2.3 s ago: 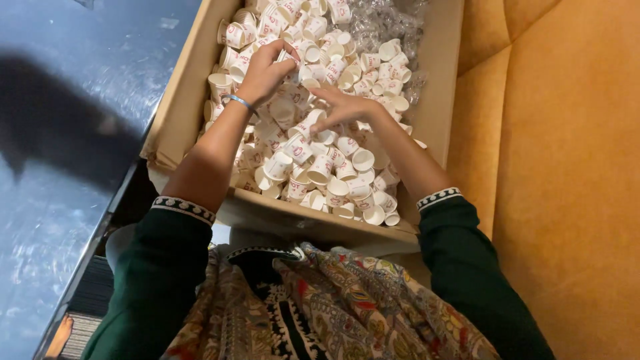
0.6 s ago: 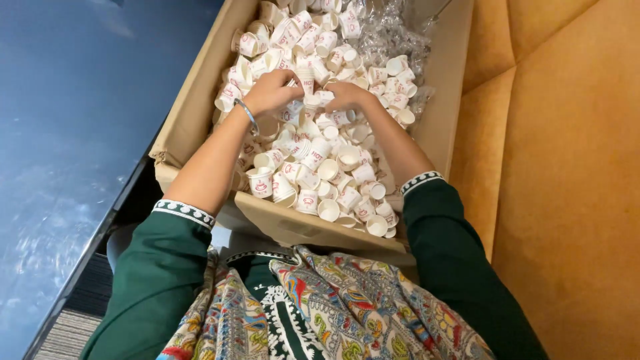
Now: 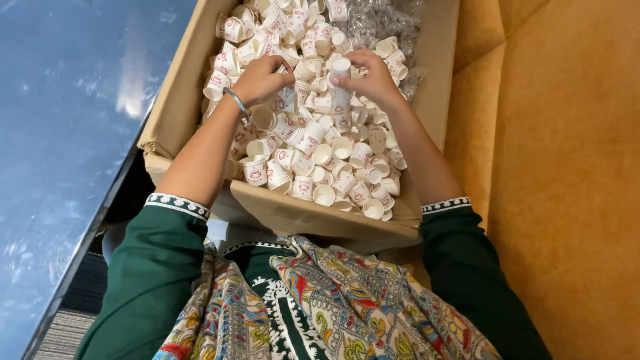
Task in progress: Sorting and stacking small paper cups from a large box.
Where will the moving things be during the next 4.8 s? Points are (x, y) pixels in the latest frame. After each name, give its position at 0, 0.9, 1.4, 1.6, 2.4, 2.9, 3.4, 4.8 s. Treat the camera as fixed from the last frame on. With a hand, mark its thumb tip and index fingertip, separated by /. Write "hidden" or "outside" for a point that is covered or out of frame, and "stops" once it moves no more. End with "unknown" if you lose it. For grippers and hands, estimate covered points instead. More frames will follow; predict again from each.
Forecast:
stack of nested paper cups: (285, 93) (289, 85) (284, 75) (287, 75) (286, 90) (287, 84) (268, 55) (263, 59)
crumpled clear plastic wrap: (385, 24) (385, 24) (385, 24) (398, 2) (402, 1) (376, 21) stops
left hand: (290, 80)/(288, 77) (297, 83)/(293, 75) (292, 73)/(290, 64) (294, 76)/(293, 68) (293, 94)/(292, 84) (295, 93)/(291, 79) (278, 58)/(267, 48) (275, 62)/(258, 55)
right hand: (335, 82)/(338, 69) (370, 56)/(377, 40) (352, 33)/outside (355, 38)/(379, 9) outside outside (353, 97)/(368, 89) (364, 92)/(360, 87)

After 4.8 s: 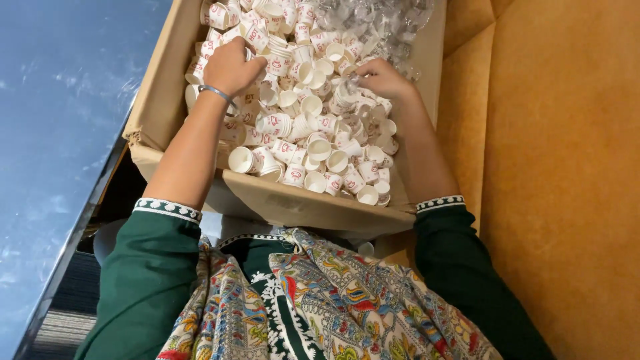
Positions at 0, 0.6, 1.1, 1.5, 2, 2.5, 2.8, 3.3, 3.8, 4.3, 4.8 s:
stack of nested paper cups: (250, 58) (265, 62) (266, 72) (265, 69) (272, 68) (278, 72) (275, 67) (275, 65) (284, 71) (286, 62) (286, 62)
short stack of white paper cups: hidden hidden (286, 108) (297, 108) (297, 108) (306, 122) (324, 83) (332, 67) (290, 71) hidden hidden
white paper cup with red print: hidden hidden hidden hidden hidden hidden hidden hidden hidden (287, 89) (330, 71)
left hand: (262, 61)/(245, 54) (273, 68)/(265, 54) (274, 84)/(255, 60) (276, 80)/(254, 60) (280, 75)/(262, 60) (286, 79)/(267, 63) (284, 73)/(269, 59) (283, 70)/(272, 55) (288, 75)/(284, 58) (287, 66)/(276, 52) (285, 69)/(275, 54)
right hand: (357, 85)/(353, 81) (352, 74)/(348, 51) (300, 124)/(291, 99) (314, 115)/(304, 88) (315, 80)/(319, 43) (316, 134)/(299, 120) (325, 83)/(325, 72) (337, 68)/(347, 35) (302, 82)/(301, 55) (300, 125)/(279, 108) (323, 80)/(333, 46)

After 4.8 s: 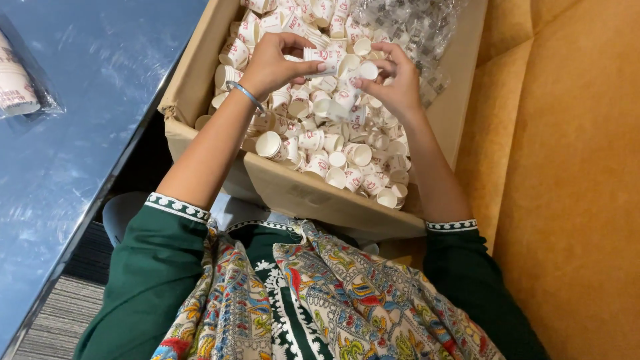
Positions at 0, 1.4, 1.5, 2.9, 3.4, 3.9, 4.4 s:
stack of nested paper cups: (321, 60) (306, 70) (308, 69) (301, 53) (289, 33) (287, 37) (294, 49)
white paper cup with red print: hidden hidden hidden hidden (299, 109) (306, 97) (335, 62)
left hand: (320, 67)/(311, 50) (314, 70)/(311, 58) (312, 61)/(314, 56) (310, 49)/(299, 42) (298, 28)/(288, 25) (296, 29)/(287, 26) (292, 30)/(289, 38)
right hand: (356, 83)/(370, 48) (326, 105)/(330, 71) (350, 81)/(336, 68) (314, 124)/(322, 112) (287, 113)/(285, 96) (311, 106)/(315, 84) (338, 76)/(346, 45)

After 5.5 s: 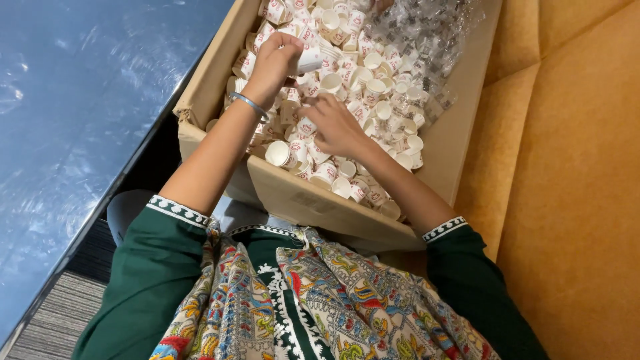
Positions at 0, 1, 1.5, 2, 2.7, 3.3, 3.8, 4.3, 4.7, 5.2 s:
stack of nested paper cups: (305, 60) (307, 76) (301, 67) (302, 69) (298, 69) (301, 69) (301, 69) (299, 69) (297, 60) (301, 59)
white paper cup with red print: (308, 104) (329, 75) hidden hidden hidden hidden hidden hidden hidden hidden
white paper cup with red print: hidden hidden (322, 107) (333, 80) hidden hidden hidden hidden hidden hidden
white paper cup with red print: hidden hidden hidden hidden (308, 100) (315, 70) hidden hidden hidden hidden
white paper cup with red print: hidden hidden hidden hidden hidden hidden (313, 94) (329, 83) (328, 57) (318, 57)
left hand: (299, 46)/(301, 46) (306, 58)/(307, 59) (314, 50)/(303, 54) (315, 53)/(301, 55) (311, 56)/(299, 56) (310, 50)/(302, 53) (306, 54)/(301, 57) (305, 53)/(300, 55) (300, 44)/(294, 49) (311, 53)/(302, 47)
right hand: (319, 122)/(305, 103) (331, 82)/(339, 80) (316, 113)/(321, 104) (330, 83)/(332, 89) (306, 97)/(315, 87) (334, 63)/(329, 69) (323, 106)/(315, 101) (323, 97)/(330, 75) (323, 59)/(329, 39) (330, 60)/(323, 37)

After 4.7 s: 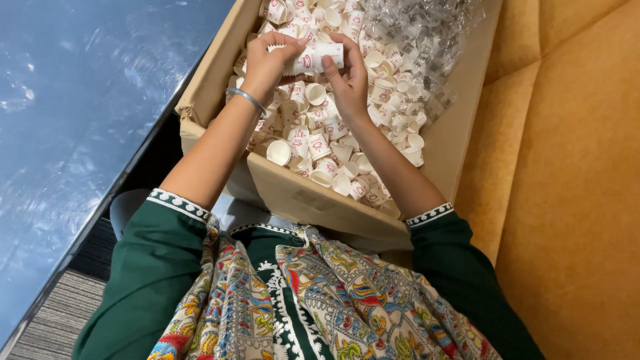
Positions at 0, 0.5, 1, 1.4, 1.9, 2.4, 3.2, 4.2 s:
stack of nested paper cups: (298, 58) (302, 58) (300, 59) (297, 57) (298, 60) (300, 60) (297, 58) (316, 90)
white paper cup with red print: hidden hidden (315, 101) (339, 97) hidden hidden hidden hidden
white paper cup with red print: hidden hidden hidden hidden hidden (327, 103) (359, 70) (343, 72)
left hand: (301, 43)/(296, 48) (313, 52)/(304, 46) (310, 54)/(301, 47) (306, 52)/(295, 43) (308, 56)/(297, 46) (309, 56)/(298, 46) (307, 54)/(296, 45) (324, 91)/(329, 77)
right hand: (324, 58)/(331, 37) (331, 59)/(325, 36) (313, 113)/(317, 97) (337, 95)/(338, 79) (321, 120)/(314, 104) (322, 113)/(326, 92) (362, 76)/(371, 41) (351, 82)/(359, 64)

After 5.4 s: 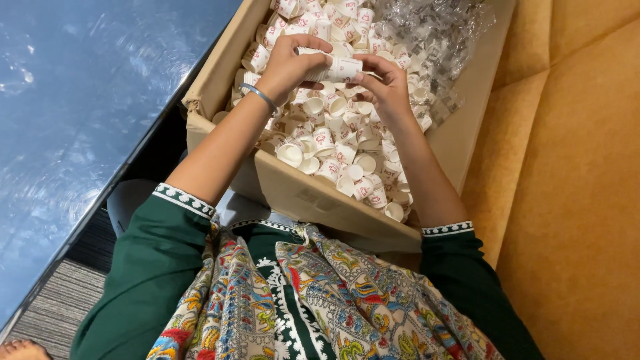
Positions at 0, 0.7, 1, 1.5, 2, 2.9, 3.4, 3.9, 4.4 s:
stack of nested paper cups: (318, 66) (320, 69) (318, 68) (322, 67) (322, 64) (314, 86) (317, 82) (318, 80) (315, 69)
white paper cup with red print: hidden (324, 98) (349, 67) hidden hidden hidden hidden hidden hidden
white paper cup with red print: hidden hidden hidden (337, 101) (367, 62) hidden hidden hidden hidden
white paper cup with red print: hidden hidden hidden hidden hidden (355, 100) (360, 78) (340, 74) hidden
left hand: (327, 59)/(329, 52) (329, 61)/(325, 60) (332, 63)/(328, 59) (331, 59)/(327, 54) (331, 56)/(326, 51) (326, 95)/(324, 79) (325, 96)/(325, 78) (325, 94)/(326, 74) (323, 80)/(320, 66)
right hand: (359, 74)/(356, 56) (317, 111)/(325, 96) (346, 74)/(354, 52) (333, 107)/(335, 87) (370, 63)/(376, 61) (357, 104)/(353, 96) (347, 86)/(355, 59) (343, 78)/(347, 64) (322, 142)/(320, 133)

